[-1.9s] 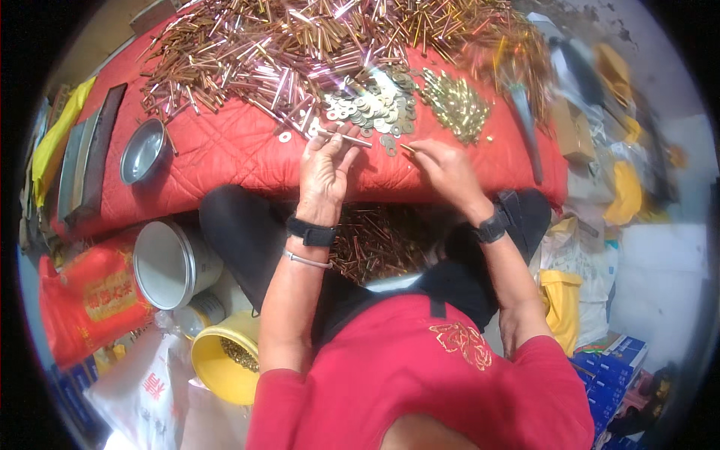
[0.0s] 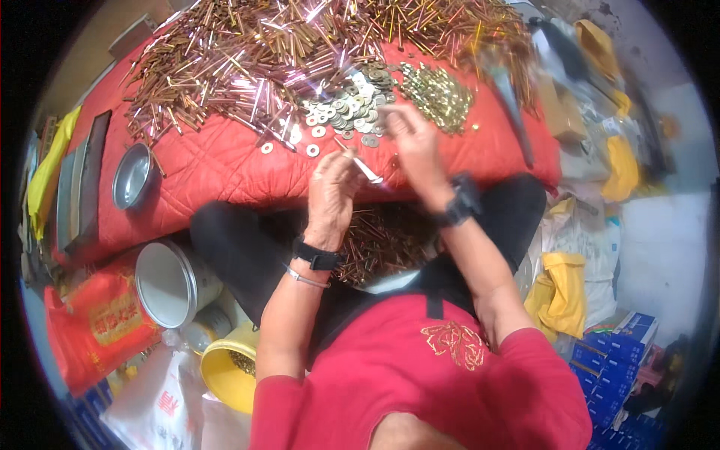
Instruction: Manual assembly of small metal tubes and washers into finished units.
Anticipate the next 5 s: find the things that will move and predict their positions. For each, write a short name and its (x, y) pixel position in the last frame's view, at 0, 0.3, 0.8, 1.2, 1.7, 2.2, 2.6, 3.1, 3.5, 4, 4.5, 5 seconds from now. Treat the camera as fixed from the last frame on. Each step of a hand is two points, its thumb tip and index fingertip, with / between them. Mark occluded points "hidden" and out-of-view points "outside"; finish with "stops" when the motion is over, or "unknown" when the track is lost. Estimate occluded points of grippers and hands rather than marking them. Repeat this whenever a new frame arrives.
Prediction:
copper tube: (360, 164) (337, 149) (373, 156) (378, 155) (376, 160) (376, 158) (385, 171) (379, 165) (381, 166) (380, 169) (381, 169) (393, 209)
left hand: (342, 150)/(347, 149) (329, 139)/(343, 140) (368, 159)/(370, 162) (371, 161)/(373, 163) (370, 162)/(374, 164) (368, 162)/(370, 167) (383, 170)/(380, 175) (374, 165)/(376, 171) (375, 166)/(378, 171) (378, 168)/(380, 173) (378, 168)/(379, 174) (399, 221)/(396, 183)
right hand: (387, 117)/(384, 109) (407, 94)/(406, 91) (386, 145)/(381, 137) (393, 141)/(387, 129) (391, 152)/(381, 141) (391, 152)/(389, 141) (400, 155)/(402, 161) (394, 143)/(387, 116) (389, 148)/(382, 128) (394, 153)/(388, 126) (389, 155)/(377, 144) (410, 157)/(403, 167)

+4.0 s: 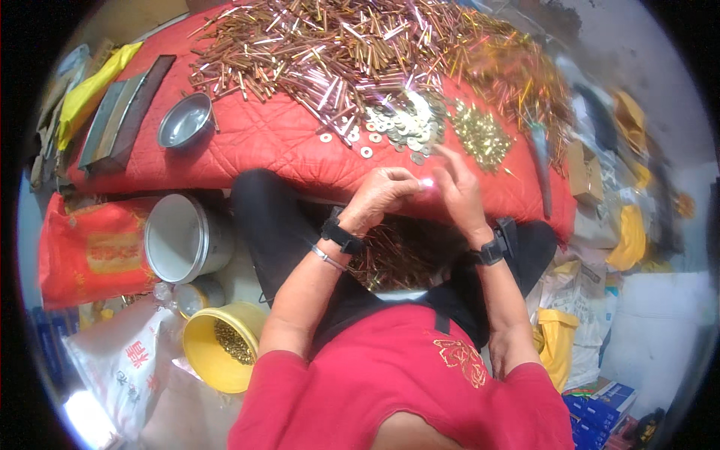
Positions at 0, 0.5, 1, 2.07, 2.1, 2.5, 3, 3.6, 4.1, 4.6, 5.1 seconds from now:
copper tube: (422, 184) (423, 184) (427, 219) hidden hidden hidden hidden hidden hidden hidden hidden
bunch of copper tubes: hidden hidden hidden (354, 70) (353, 67) (350, 127) (378, 158) (384, 164) (391, 153) (411, 176) (362, 150)
copper tube: hidden hidden hidden hidden hidden hidden hidden (394, 151) (416, 164) (426, 204) (395, 157)
thin brass rod: hidden hidden hidden (459, 92) (459, 90) (451, 158) (442, 155) (437, 156) (444, 161) hidden hidden
metal washer: hidden hidden hidden hidden hidden hidden hidden hidden (441, 160) (437, 205) (404, 168)
left hand: (421, 182)/(421, 188) (420, 183)/(419, 189) (429, 231)/(435, 198) (364, 75)/(362, 73) (363, 71)/(362, 70) (346, 99)/(355, 96) (378, 140)/(383, 136) (385, 144)/(387, 137) (410, 158)/(417, 168) (421, 197)/(418, 202) (378, 142)/(384, 140)
right hand: (437, 174)/(437, 149) (433, 174)/(425, 162) (450, 180)/(440, 189) (466, 103)/(467, 103) (466, 104)/(466, 102) (458, 167)/(461, 166) (446, 160)/(446, 156) (449, 161)/(442, 156) (453, 165)/(447, 156) (451, 212)/(436, 201) (416, 174)/(410, 168)

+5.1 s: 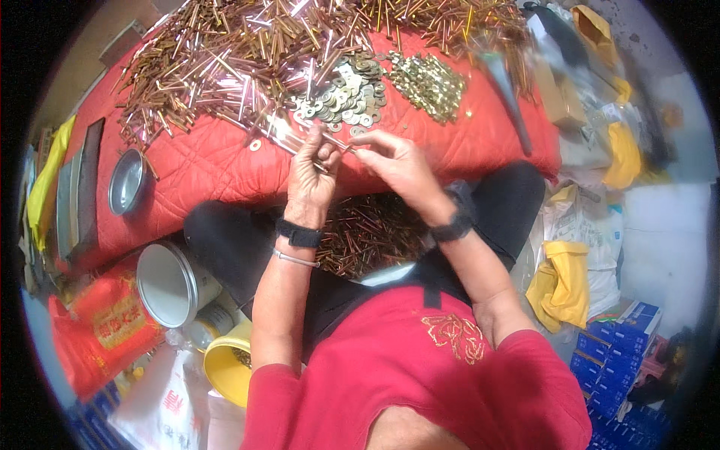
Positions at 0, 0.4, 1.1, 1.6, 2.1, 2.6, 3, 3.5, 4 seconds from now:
bunch of copper tubes: (297, 144) (301, 150) (311, 143) (327, 146) (325, 146) (325, 144) (324, 143) (326, 146) (340, 156)
copper tube: (333, 141) (336, 145) (348, 140) (357, 165) (360, 160) (355, 160) (355, 158) (355, 163) (371, 164)
metal washer: (347, 148) (350, 169) hidden hidden hidden hidden hidden hidden hidden
left hand: (311, 129)/(318, 125) (327, 140)/(332, 139) (339, 140)/(352, 143) (359, 155)/(349, 166) (359, 156)/(350, 164) (357, 153)/(361, 157) (356, 153)/(362, 157) (358, 154)/(358, 162) (368, 163)/(368, 171)
right hand: (359, 153)/(351, 147) (359, 98)/(356, 95) (374, 122)/(366, 111) (387, 135)/(366, 116) (383, 132)/(384, 139) (378, 124)/(387, 132) (381, 123)/(391, 130) (379, 127)/(389, 136) (375, 139)/(361, 114)

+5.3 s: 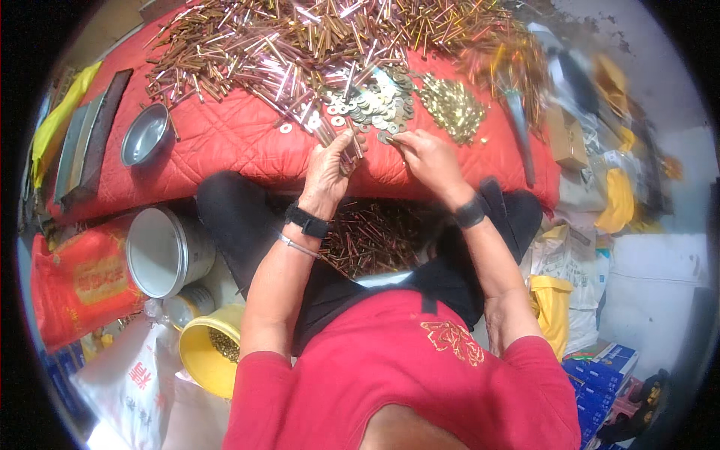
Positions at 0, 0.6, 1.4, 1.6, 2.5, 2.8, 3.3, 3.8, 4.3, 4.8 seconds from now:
bunch of copper tubes: (323, 134) (336, 138) (334, 135) (334, 137) (348, 141) (355, 142) (361, 142) (362, 143) stops
copper tube: (356, 141) (364, 144) (377, 143) (373, 141) (383, 140) (387, 147) (380, 163) (383, 164) (393, 159) (399, 164)
left hand: (347, 131)/(354, 130) (361, 138)/(369, 142) (350, 124)/(368, 131) (358, 130)/(370, 132) (374, 141)/(383, 153) (380, 145)/(387, 159) (379, 151)/(387, 170) (385, 158)/(387, 170) (393, 156)/(392, 169) (390, 163)/(390, 174)
right hand: (401, 145)/(397, 138) (406, 148)/(404, 144) (401, 154)/(395, 150) (391, 132)/(390, 128) (414, 126)/(404, 117) (407, 137)/(399, 122) (417, 146)/(412, 130) (413, 148)/(408, 141) (414, 146)/(411, 148) (418, 150)/(419, 156)

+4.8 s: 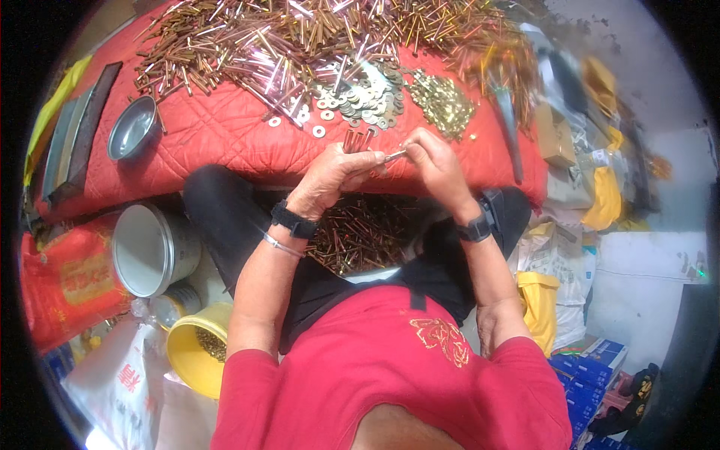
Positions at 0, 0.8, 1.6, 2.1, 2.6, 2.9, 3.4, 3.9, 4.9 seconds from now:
bunch of copper tubes: (357, 141) (357, 139) (354, 140) (349, 141) (368, 166) (331, 137) (347, 143) (349, 142) (332, 130)
copper tube: (389, 159) (390, 151) (384, 156) (379, 157) (393, 184) hidden hidden hidden hidden
thin brass rod: hidden hidden hidden hidden hidden hidden (435, 38) (401, 118) (397, 134)
left hand: (380, 157)/(380, 169) (380, 151)/(379, 164) (379, 153)/(378, 165) (372, 154)/(372, 169) (384, 167)/(379, 177) (350, 138)/(358, 145) (351, 127)/(355, 118) (350, 138)/(355, 133) (357, 132)/(368, 140)
right hand: (409, 144)/(409, 151) (409, 131)/(409, 106) (399, 140)/(396, 118) (397, 141)/(392, 122) (406, 121)/(397, 118) (432, 57)/(428, 50) (434, 38)/(439, 35) (408, 132)/(410, 120) (403, 137)/(396, 129)

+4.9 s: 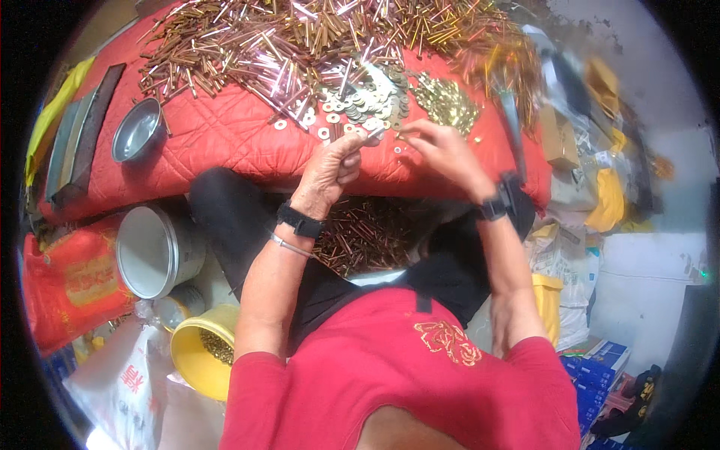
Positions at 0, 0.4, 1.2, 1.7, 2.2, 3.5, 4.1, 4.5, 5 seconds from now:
bunch of copper tubes: (336, 133) (348, 139) (318, 132) (336, 136) (346, 136) (355, 141) stops
copper tube: (366, 138) (382, 156) (346, 141) (362, 142) (372, 153) (387, 154) (389, 156) (386, 156) (380, 158)
metal washer: (398, 136) (399, 154) (344, 167) hidden hidden hidden hidden hidden hidden
left hand: (361, 134)/(373, 142) (372, 153)/(374, 160) (340, 128)/(357, 134) (361, 135)/(365, 137) (370, 143)/(381, 150) (381, 153)/(383, 158) (382, 154)/(383, 160) (380, 155)/(377, 165) (374, 152)/(376, 163)
right hand: (408, 139)/(401, 131) (412, 158)/(401, 149) (420, 104)/(424, 100) (405, 120)/(407, 117) (405, 138)/(401, 132) (406, 134)/(398, 123) (404, 140)/(400, 113) (401, 138)/(400, 111) (397, 145)/(399, 116)

